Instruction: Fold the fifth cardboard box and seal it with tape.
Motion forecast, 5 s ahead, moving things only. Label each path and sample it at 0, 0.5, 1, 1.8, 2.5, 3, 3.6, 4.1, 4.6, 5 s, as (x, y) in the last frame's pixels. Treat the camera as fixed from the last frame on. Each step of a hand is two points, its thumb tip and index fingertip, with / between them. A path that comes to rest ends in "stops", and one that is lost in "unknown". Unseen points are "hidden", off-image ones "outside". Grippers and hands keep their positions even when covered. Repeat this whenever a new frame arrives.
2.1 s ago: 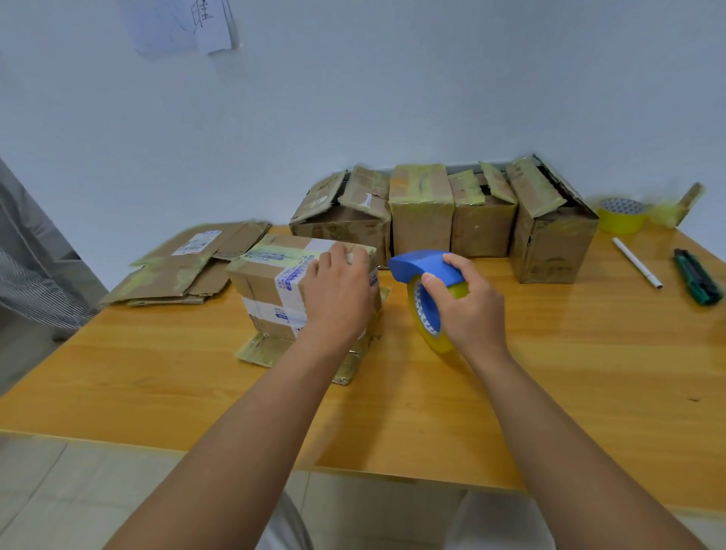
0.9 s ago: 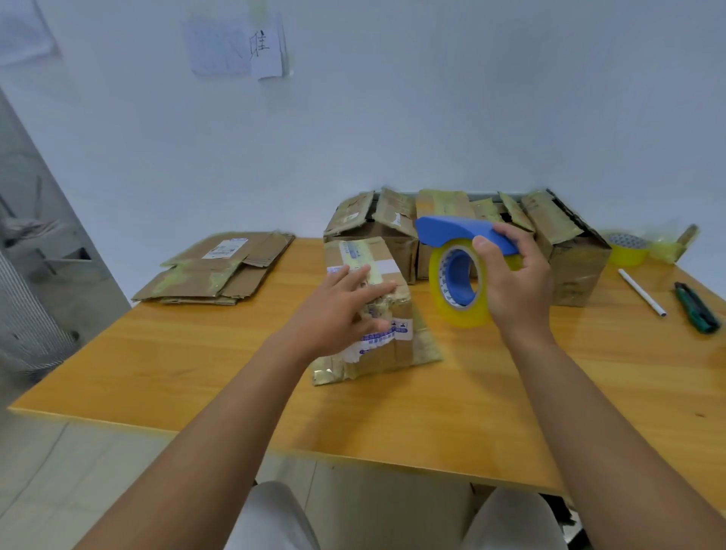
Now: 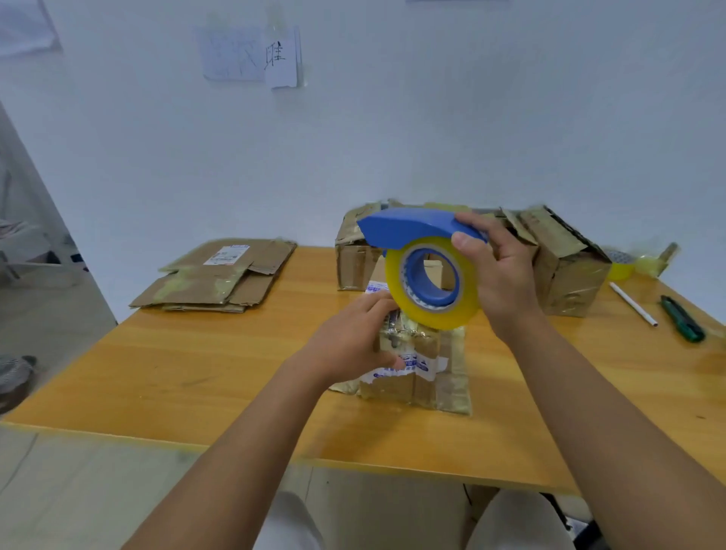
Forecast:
cardboard box with white and blue printed tape: (408, 346) (404, 332) (403, 335) (403, 335) (403, 335) (403, 335) (403, 335) (403, 335) (409, 335) (408, 328)
blue tape dispenser with yellow roll: (427, 262) (436, 257) (447, 267) (452, 269) (445, 263) (485, 283) (507, 311) (514, 334) (513, 342) (510, 344)
left hand: (407, 356)/(406, 299) (411, 351)/(400, 292) (357, 239)/(380, 260) (391, 275)/(394, 278) (361, 281)/(365, 276) (366, 290)/(372, 285) (356, 305)/(353, 314) (364, 315)/(348, 320) (370, 333)/(365, 314) (398, 356)/(385, 316)
right hand: (454, 234)/(453, 215) (475, 240)/(467, 219) (491, 238)/(468, 224) (497, 242)/(472, 224) (462, 235)/(457, 210) (502, 247)/(490, 227) (522, 280)/(508, 258) (533, 314)/(516, 291) (534, 324)/(520, 299) (540, 335)/(524, 306)

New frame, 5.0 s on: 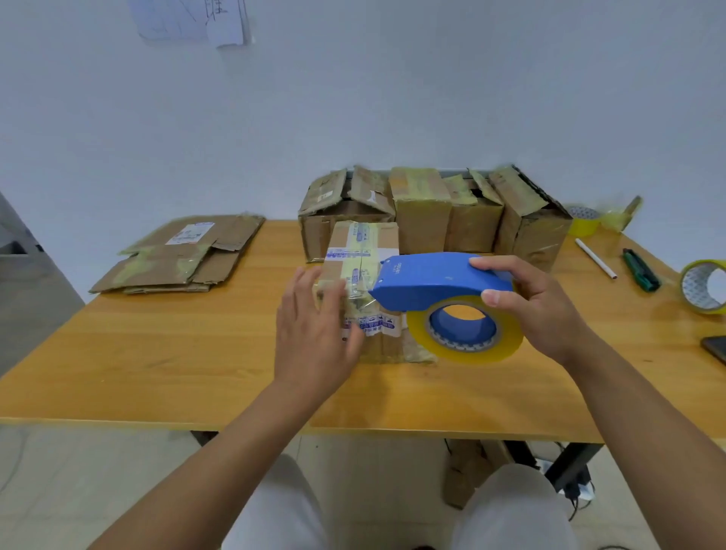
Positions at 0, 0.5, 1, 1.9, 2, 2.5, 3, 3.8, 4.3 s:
cardboard box with white and blue printed tape: (361, 295) (365, 290) (373, 289) (374, 288) (374, 288) (373, 287) (372, 287) stops
blue tape dispenser with yellow roll: (454, 304) (462, 304) (513, 316) (500, 336) (503, 330) (464, 311) (459, 304) stops
left hand: (355, 323)/(339, 285) (385, 316)/(371, 290) (382, 302)/(373, 289) (392, 332)/(393, 300) (401, 327)/(397, 296) (403, 301)/(382, 292) (391, 304)/(378, 287) (386, 287)/(379, 285) (394, 298)/(373, 284)
right hand: (482, 293)/(468, 265) (490, 297)/(479, 265) (542, 306)/(531, 276) (479, 306)/(469, 295) (492, 295)/(484, 285) (469, 291)/(476, 270) (463, 287)/(475, 268) stops

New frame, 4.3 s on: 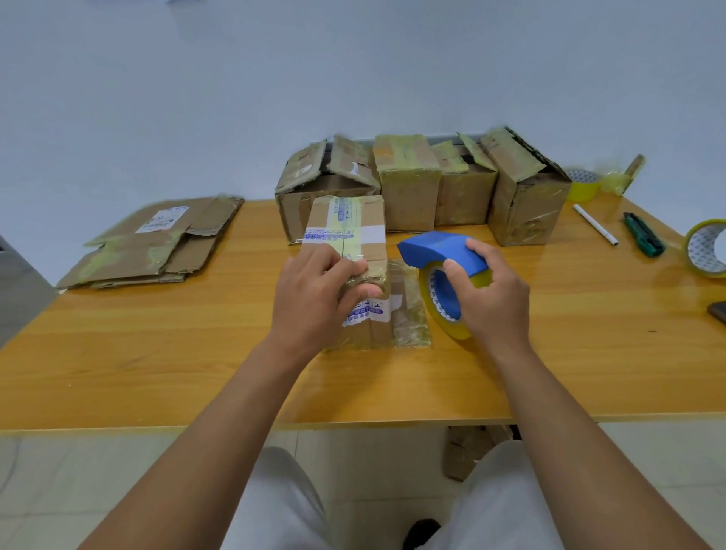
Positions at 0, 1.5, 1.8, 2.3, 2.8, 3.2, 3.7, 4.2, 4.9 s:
cardboard box with white and blue printed tape: (348, 272) (341, 273) (337, 270) (327, 274) (328, 278) (332, 281) (333, 279) (331, 276) (368, 289)
blue tape dispenser with yellow roll: (449, 281) (454, 238) (386, 177) (362, 200) (364, 199) (366, 200) (360, 201) (371, 195) (456, 183)
left hand: (378, 280)/(355, 265) (349, 284)/(332, 266) (335, 277)/(336, 263) (316, 283)/(319, 256) (308, 299)/(284, 271) (332, 326)/(290, 283) (327, 310)/(299, 276) (355, 293)/(322, 245) (374, 291)/(366, 250)
right hand: (453, 261)/(468, 241) (466, 226)/(487, 202) (417, 160)/(432, 135) (385, 164)/(391, 143) (389, 163)/(394, 144) (392, 160)/(397, 143) (380, 160)/(386, 142) (397, 164)/(408, 139) (488, 158)/(505, 131)

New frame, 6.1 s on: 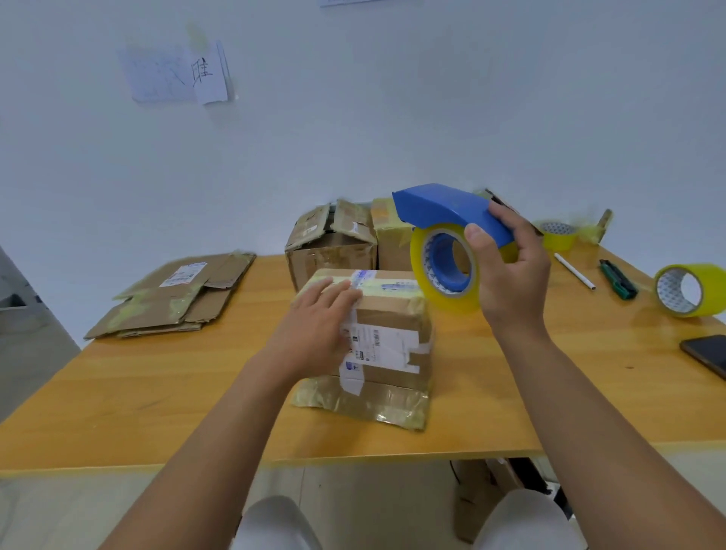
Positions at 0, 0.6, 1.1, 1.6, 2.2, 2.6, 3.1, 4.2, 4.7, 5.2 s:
cardboard box with white and blue printed tape: (368, 338) (361, 320) (335, 325) (331, 320) (331, 320) (331, 320) (331, 320) (333, 317) stops
blue tape dispenser with yellow roll: (449, 243) (455, 243) (348, 253) (339, 259) (347, 257) (394, 272) (423, 291) (415, 307) stops
left hand: (359, 335)/(362, 289) (392, 336)/(370, 288) (309, 336)/(322, 286) (280, 267)/(318, 286) (293, 265)/(298, 270) (283, 271)/(287, 280) (289, 286)/(291, 295) (299, 305)/(295, 327) (322, 327)/(320, 292) (316, 311)/(321, 299)
right hand: (475, 228)/(490, 205) (486, 226)/(496, 205) (373, 232)/(373, 208) (364, 233)/(357, 213) (369, 229)/(362, 208) (411, 241)/(401, 217) (439, 264)/(425, 240) (430, 284)/(416, 264) stops

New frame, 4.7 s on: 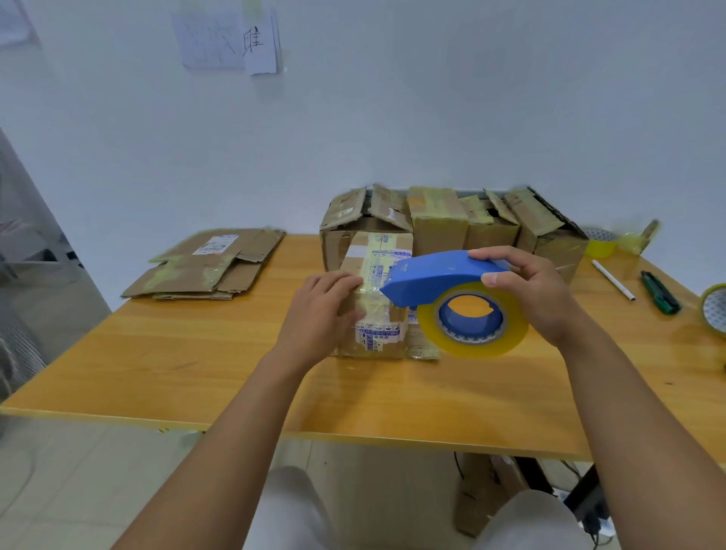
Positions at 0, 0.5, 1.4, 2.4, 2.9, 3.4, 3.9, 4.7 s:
cardboard box with white and blue printed tape: (373, 298) (372, 297) (372, 297) (372, 297) (373, 296) (372, 297) (376, 292) (389, 287)
blue tape dispenser with yellow roll: (462, 301) (460, 300) (460, 300) (459, 301) (461, 301) (460, 302) (465, 303) (492, 308)
left hand: (359, 309)/(359, 274) (354, 292)/(361, 281) (343, 292)/(358, 278) (341, 294)/(357, 279) (341, 293)/(354, 278) (340, 313)/(349, 282) (396, 318)/(372, 288) (396, 311)/(393, 282)
right hand: (484, 275)/(469, 255) (483, 275)/(467, 255) (485, 273)/(467, 255) (486, 275)/(470, 256) (487, 276)/(471, 255) (488, 277)/(470, 257) (489, 283)/(474, 259) (498, 290)/(484, 273)

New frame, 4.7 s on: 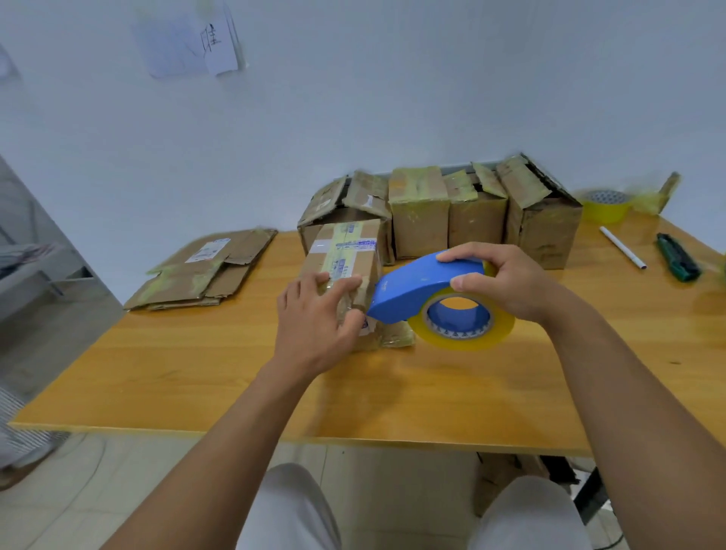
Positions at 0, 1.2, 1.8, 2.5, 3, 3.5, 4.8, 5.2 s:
blue tape dispenser with yellow roll: (447, 298) (422, 293) (418, 294) (417, 293) (403, 228) (331, 224) (460, 269) (489, 305)
left hand: (352, 308)/(355, 277) (357, 297)/(357, 279) (341, 270)/(343, 272) (351, 296)/(341, 282) (349, 285)/(340, 279) (331, 292)/(317, 279) (317, 292)/(320, 278) (313, 292)/(317, 277)
right hand: (452, 277)/(436, 261) (427, 277)/(443, 259) (425, 277)/(440, 261) (423, 279)/(439, 261) (423, 216)/(441, 193) (339, 200)/(353, 182) (436, 284)/(442, 255) (448, 327)/(461, 288)

